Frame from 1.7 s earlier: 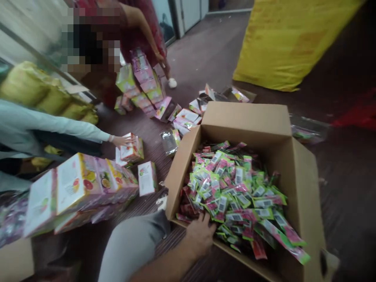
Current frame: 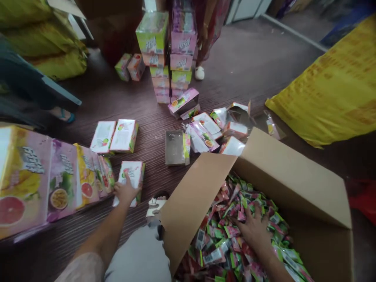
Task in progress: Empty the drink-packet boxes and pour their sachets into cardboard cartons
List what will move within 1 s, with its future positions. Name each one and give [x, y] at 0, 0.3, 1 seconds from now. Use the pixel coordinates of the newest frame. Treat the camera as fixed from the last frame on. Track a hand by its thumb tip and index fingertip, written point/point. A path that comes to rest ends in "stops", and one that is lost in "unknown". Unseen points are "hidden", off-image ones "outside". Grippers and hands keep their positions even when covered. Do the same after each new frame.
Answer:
green and pink drink-packet box: [130, 182] [143, 203] outside
right hand: [233, 216]/[240, 202] [226, 226]/[237, 209] outside

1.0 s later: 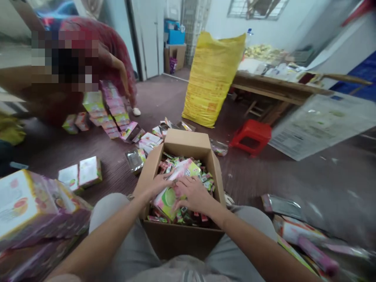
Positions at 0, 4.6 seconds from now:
left hand: [174, 184]/[176, 173] [92, 151]/[69, 149]
right hand: [172, 208]/[175, 185] [188, 159]/[193, 159]

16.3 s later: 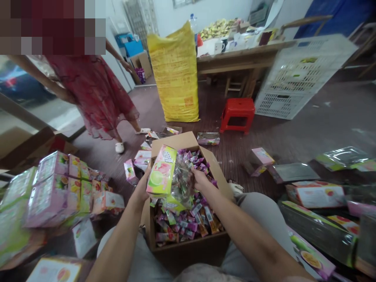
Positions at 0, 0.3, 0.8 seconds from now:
green and pink drink-packet box with clear tray: [169, 175] [162, 176] [152, 189]
left hand: [154, 166]/[161, 166] [150, 167]/[159, 168] [140, 178]/[141, 171]
right hand: [187, 163]/[189, 170] [187, 158]/[188, 167] [162, 165]/[164, 172]

